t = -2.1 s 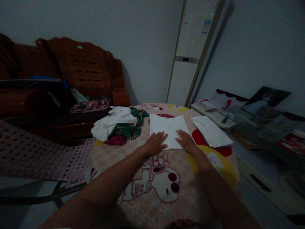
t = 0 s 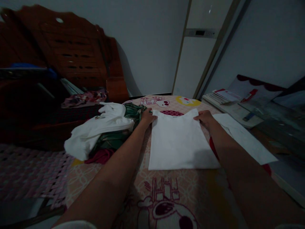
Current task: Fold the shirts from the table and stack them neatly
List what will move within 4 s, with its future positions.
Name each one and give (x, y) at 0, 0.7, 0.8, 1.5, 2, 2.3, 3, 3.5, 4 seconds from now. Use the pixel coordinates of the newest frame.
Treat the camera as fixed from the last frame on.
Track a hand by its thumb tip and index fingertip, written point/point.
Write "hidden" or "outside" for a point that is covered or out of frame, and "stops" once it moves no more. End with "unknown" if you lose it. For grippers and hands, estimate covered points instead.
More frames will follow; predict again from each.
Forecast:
plain white shirt: (179, 139) (182, 140) (183, 147) (182, 149) (180, 148) (180, 148) (183, 149) stops
right hand: (193, 119)/(194, 116) (210, 138)/(208, 134) (210, 143)/(206, 141) (217, 149)/(209, 148) (196, 141)/(189, 134) (192, 144)/(186, 135) (192, 144)/(187, 135) (187, 145)/(184, 135) (194, 142)/(188, 136)

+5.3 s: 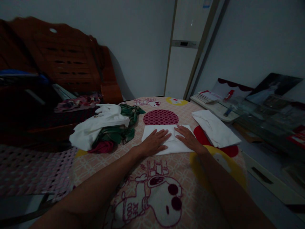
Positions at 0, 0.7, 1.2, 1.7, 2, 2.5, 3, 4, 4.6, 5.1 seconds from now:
left hand: (167, 148)/(171, 136) (147, 127)/(148, 125) (147, 129)/(147, 126) (147, 129)/(148, 126) (147, 129)/(147, 126) (147, 129)/(147, 126) (148, 129)/(145, 129) (150, 128)/(147, 128) (150, 130)/(147, 133) (149, 131)/(148, 131)

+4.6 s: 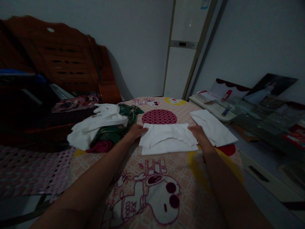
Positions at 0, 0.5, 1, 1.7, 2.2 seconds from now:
plain white shirt: (168, 138) (168, 138) (199, 118) (217, 126) (211, 123)
left hand: (148, 130)/(145, 133) (148, 130)/(146, 131) (179, 103)/(180, 103) (206, 116)/(207, 105) (177, 124)/(178, 124)
right hand: (187, 127)/(187, 131) (187, 130)/(188, 130) (219, 120)/(222, 123) (230, 130)/(232, 131) (228, 122)/(227, 121)

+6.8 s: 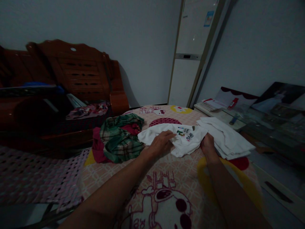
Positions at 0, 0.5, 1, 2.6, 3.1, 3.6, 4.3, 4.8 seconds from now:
white T-shirt with a printed graphic: (175, 137) (176, 138) (176, 137) (171, 133) (170, 135) (168, 131) (173, 131) (183, 158)
left hand: (169, 142)/(174, 136) (174, 144)/(177, 143) (168, 129)/(167, 136) (159, 131)/(158, 128) (161, 128)/(161, 133) unknown

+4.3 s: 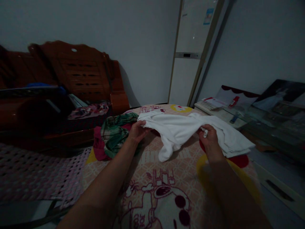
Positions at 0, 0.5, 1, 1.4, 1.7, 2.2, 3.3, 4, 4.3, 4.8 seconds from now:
white T-shirt with a printed graphic: (173, 130) (182, 156) (172, 138) (172, 139) (172, 140) (175, 138) (177, 141) (181, 149) (177, 149) (174, 148)
left hand: (146, 123)/(149, 116) (147, 130)/(149, 128) (149, 127)/(146, 120) (148, 129)/(148, 125) (148, 133)/(147, 126) (171, 162)/(172, 159) (162, 146)/(159, 147) (165, 157)/(163, 159) (154, 134)/(156, 133) (141, 124)/(139, 116)
right hand: (202, 126)/(203, 125) (212, 130)/(213, 125) (193, 133)/(195, 133) (188, 139)/(192, 142) (188, 146)/(187, 147) (204, 137)/(204, 137) (205, 134)/(204, 134) (209, 135)/(213, 141) (201, 130)/(199, 133) (191, 136)/(188, 134)

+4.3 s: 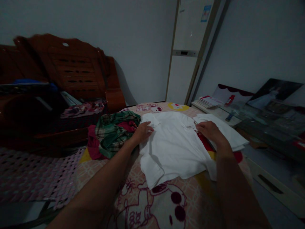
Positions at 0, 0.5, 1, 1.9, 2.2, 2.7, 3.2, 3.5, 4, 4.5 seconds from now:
white T-shirt with a printed graphic: (174, 146) (171, 145) (170, 145) (171, 144) (172, 144) (174, 143) (174, 145) (174, 145) (174, 141) (171, 140)
left hand: (151, 132)/(153, 132) (137, 122)/(135, 114) (132, 120)/(129, 111) (157, 133)/(157, 126) (158, 133)/(157, 127) (158, 134)/(158, 127) (157, 134)/(158, 127) (158, 134)/(158, 127) (157, 134)/(158, 128) (156, 147)/(156, 149)
right hand: (198, 128)/(196, 131) (188, 134)/(184, 132) (189, 134)/(186, 132) unknown

